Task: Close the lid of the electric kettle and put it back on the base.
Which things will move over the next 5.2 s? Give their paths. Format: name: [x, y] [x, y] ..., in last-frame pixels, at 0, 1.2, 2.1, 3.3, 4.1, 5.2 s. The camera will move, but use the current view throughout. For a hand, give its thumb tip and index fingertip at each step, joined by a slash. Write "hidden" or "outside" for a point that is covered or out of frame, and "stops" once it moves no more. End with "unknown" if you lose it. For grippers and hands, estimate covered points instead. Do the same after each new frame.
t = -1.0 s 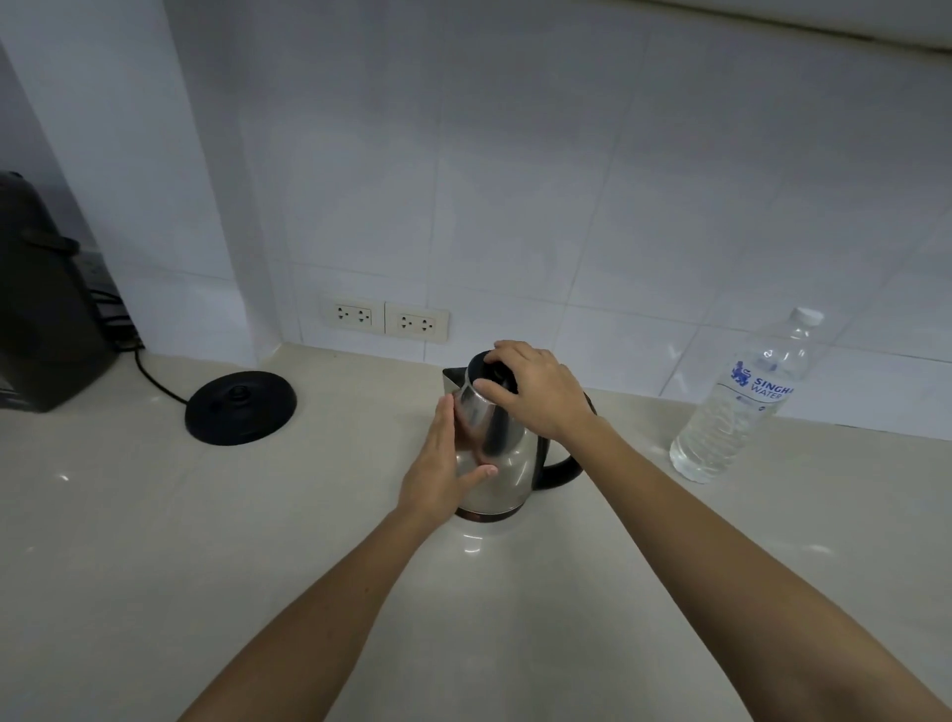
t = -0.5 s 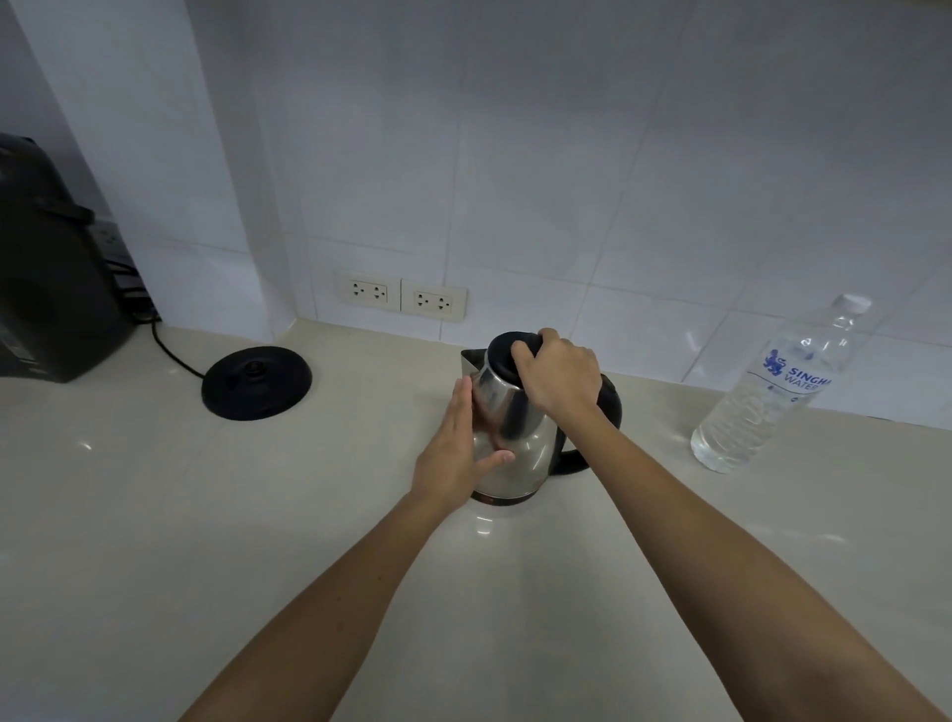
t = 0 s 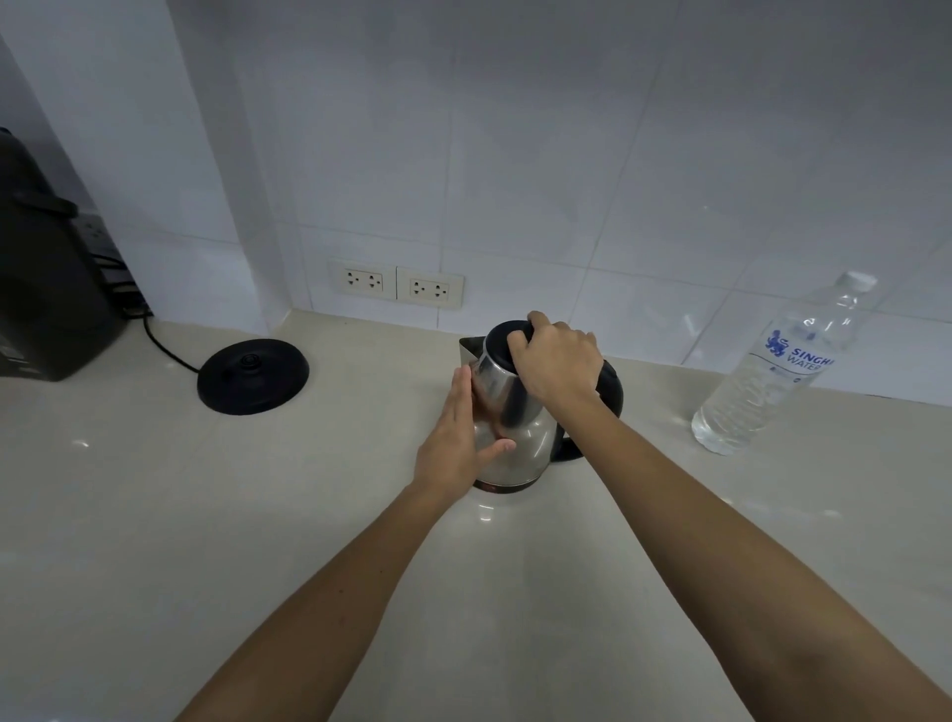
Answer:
stainless steel electric kettle: [515, 412] [522, 411] [413, 352] [224, 308] [218, 318] [210, 316]
left hand: [514, 436]/[460, 360] [518, 443]/[464, 367] [424, 374]/[359, 308] [210, 319]/[203, 254] [210, 335]/[173, 278] [221, 336]/[152, 275]
right hand: [525, 329]/[536, 331] [597, 409]/[618, 368] [489, 341]/[497, 304] [288, 323]/[307, 296] [295, 315]/[304, 295] [269, 302]/[292, 256]

